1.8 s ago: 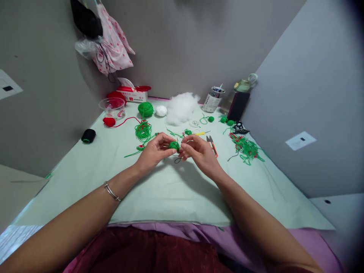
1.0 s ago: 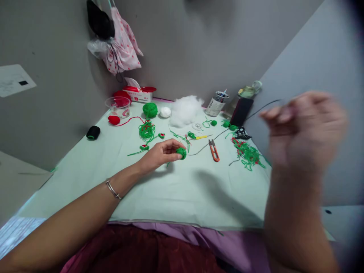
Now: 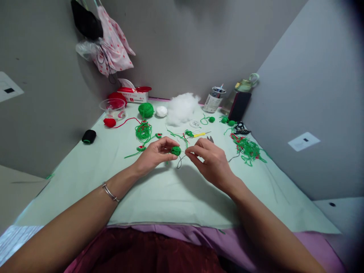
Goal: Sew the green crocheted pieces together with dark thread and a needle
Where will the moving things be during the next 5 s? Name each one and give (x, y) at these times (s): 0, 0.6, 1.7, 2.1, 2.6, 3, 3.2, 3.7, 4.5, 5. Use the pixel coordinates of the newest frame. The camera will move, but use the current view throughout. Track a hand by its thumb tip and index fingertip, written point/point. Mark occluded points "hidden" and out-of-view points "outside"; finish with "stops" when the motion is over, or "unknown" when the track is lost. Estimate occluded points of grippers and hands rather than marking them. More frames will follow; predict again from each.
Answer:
needle with dark thread: (182, 156) (182, 159) (184, 158) (181, 160) (179, 162) (202, 151) (217, 143) (184, 156) (184, 156) (184, 159)
left hand: (179, 158)/(178, 147) (180, 160)/(181, 150) (181, 157)/(180, 148) (181, 156)/(181, 149) (182, 160)/(179, 154) (179, 156)/(178, 149) (178, 153)/(178, 144) (178, 153)/(179, 144) (180, 156)/(180, 147) (181, 157)/(181, 147)
right hand: (189, 151)/(187, 156) (185, 153)/(183, 156) (187, 150)/(189, 152) (186, 151)/(185, 152) (186, 154)/(179, 158) unknown

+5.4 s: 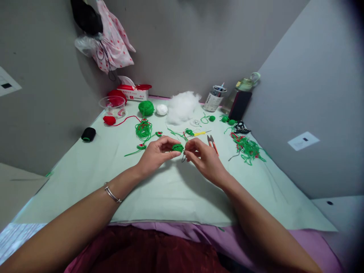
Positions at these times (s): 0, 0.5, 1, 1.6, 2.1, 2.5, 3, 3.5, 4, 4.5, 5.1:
green crocheted piece with dark stitches: (178, 148) (178, 155) (171, 146) (172, 143) (172, 142) (173, 144) (174, 146) (174, 150) (176, 151) (165, 138) (147, 130)
needle with dark thread: (184, 155) (182, 159) (207, 166) (192, 166) (192, 166) (192, 166) (192, 166) (192, 166) (192, 166) (192, 166) (184, 166)
orange thread snips: (212, 144) (212, 144) (212, 144) (211, 140) (197, 143) (190, 148) (190, 149) (188, 152) (190, 151) (217, 140) (217, 140)
left hand: (181, 154)/(180, 145) (180, 158)/(180, 155) (176, 149)/(171, 143) (175, 149)/(177, 140) (175, 147)/(176, 138) (177, 150)/(177, 140) (178, 152)/(177, 142) (179, 155)/(179, 145) (181, 158)/(181, 149) (171, 142)/(169, 134) (160, 136)/(158, 138)
right hand: (185, 152)/(186, 152) (186, 150)/(183, 153) (228, 146)/(225, 152) (212, 142)/(211, 145) (194, 145)/(194, 144) (185, 152)/(187, 149) (183, 154)/(186, 152) (180, 155)/(182, 154) (183, 155)/(184, 154) (195, 157)/(193, 159) (192, 165)/(192, 170)

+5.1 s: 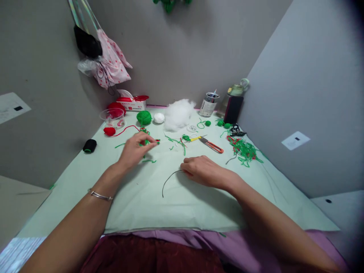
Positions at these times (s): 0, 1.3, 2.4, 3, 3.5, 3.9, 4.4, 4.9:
needle with dark thread: (177, 171) (196, 144) (158, 137) (179, 142) (173, 142) (179, 139) (161, 146) (174, 147)
left hand: (156, 144)/(155, 146) (173, 156)/(173, 162) (146, 128)/(147, 128) (174, 156)/(172, 159) (164, 144)/(157, 147) (167, 149)/(165, 146) (153, 133)/(152, 134) (174, 157)/(176, 157)
right hand: (189, 171)/(189, 175) (221, 126)/(226, 128) (178, 158)/(174, 159) (196, 139)/(193, 145) (192, 146)/(190, 151) (204, 135)/(201, 138) (179, 161)/(179, 168) (191, 147)/(186, 151)

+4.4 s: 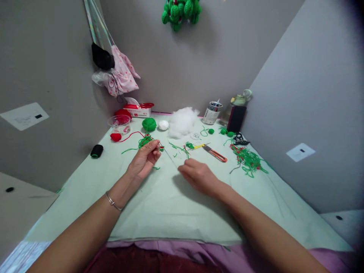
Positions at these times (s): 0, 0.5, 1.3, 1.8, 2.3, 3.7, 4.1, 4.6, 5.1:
needle with dark thread: (169, 157) (185, 159) (182, 148) hidden hidden (182, 164) (180, 166) (184, 166) (186, 170)
green crocheted ball with yarn tail: (211, 131) (211, 131) (211, 131) (211, 131) hidden (172, 158) (172, 161) (174, 158) (177, 165)
left hand: (159, 142)/(158, 143) (179, 165)/(180, 166) (165, 149)/(158, 148) (186, 178)/(187, 172) (183, 163)/(183, 163) (175, 156)/(175, 157) (164, 145)/(164, 145) (177, 158)/(178, 155) (179, 165)/(178, 160)
right hand: (183, 170)/(183, 176) (196, 157)/(192, 161) (202, 150)/(201, 153) unknown

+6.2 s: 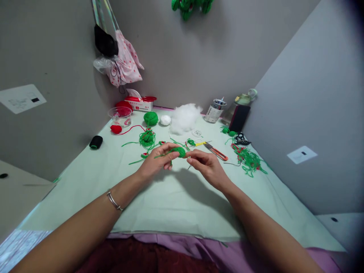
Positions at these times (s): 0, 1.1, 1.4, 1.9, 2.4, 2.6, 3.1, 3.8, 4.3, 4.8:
needle with dark thread: (188, 162) (188, 171) (188, 169) (183, 168) (183, 166) (186, 162) (186, 161) (213, 150) (221, 140) (201, 165)
green crocheted ball with yarn tail: (180, 152) (185, 164) (184, 164) (179, 169) (181, 171) (183, 164) (182, 165) (180, 162) (181, 157) (176, 153)
left hand: (181, 153)/(183, 150) (187, 168)/(186, 163) (186, 167)/(185, 164) (183, 174)/(180, 171) (179, 165)/(175, 170) (176, 154)/(171, 162) (185, 172)/(185, 163) (183, 169)/(184, 162) (181, 163)/(180, 154) (179, 157)/(177, 149)
right hand: (187, 159)/(184, 161) (187, 168)/(187, 168) (189, 169)/(184, 161) (183, 169)/(182, 169) (182, 166)/(183, 169) (185, 163)/(184, 166) (185, 161)/(186, 164) (238, 129)/(237, 136) (237, 130)/(237, 129) (229, 177)/(225, 178)

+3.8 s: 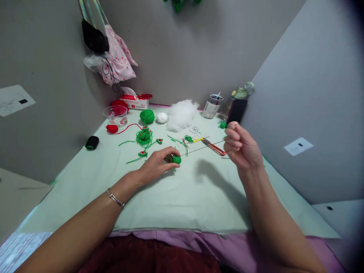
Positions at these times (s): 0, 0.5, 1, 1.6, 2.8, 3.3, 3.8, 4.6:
needle with dark thread: (209, 146) (216, 135) (196, 161) (179, 167) (175, 164) (177, 164) (182, 164) (203, 148)
green crocheted ball with yarn tail: (176, 159) (177, 154) (173, 150) (175, 150) (175, 151) (177, 152) (179, 159) (180, 163)
left hand: (180, 166)/(180, 159) (178, 160)/(177, 150) (176, 154)/(173, 146) (178, 154)/(173, 147) (177, 153)/(170, 149) (179, 156)/(171, 151) (182, 163)/(178, 158) (183, 168)/(182, 160)
right hand: (233, 123)/(233, 131) (232, 124)/(232, 123) (224, 171)/(220, 172) (181, 159)/(181, 162) (178, 158)/(178, 161) (178, 157)/(181, 160) (182, 156)/(183, 159) (217, 134)/(217, 135)

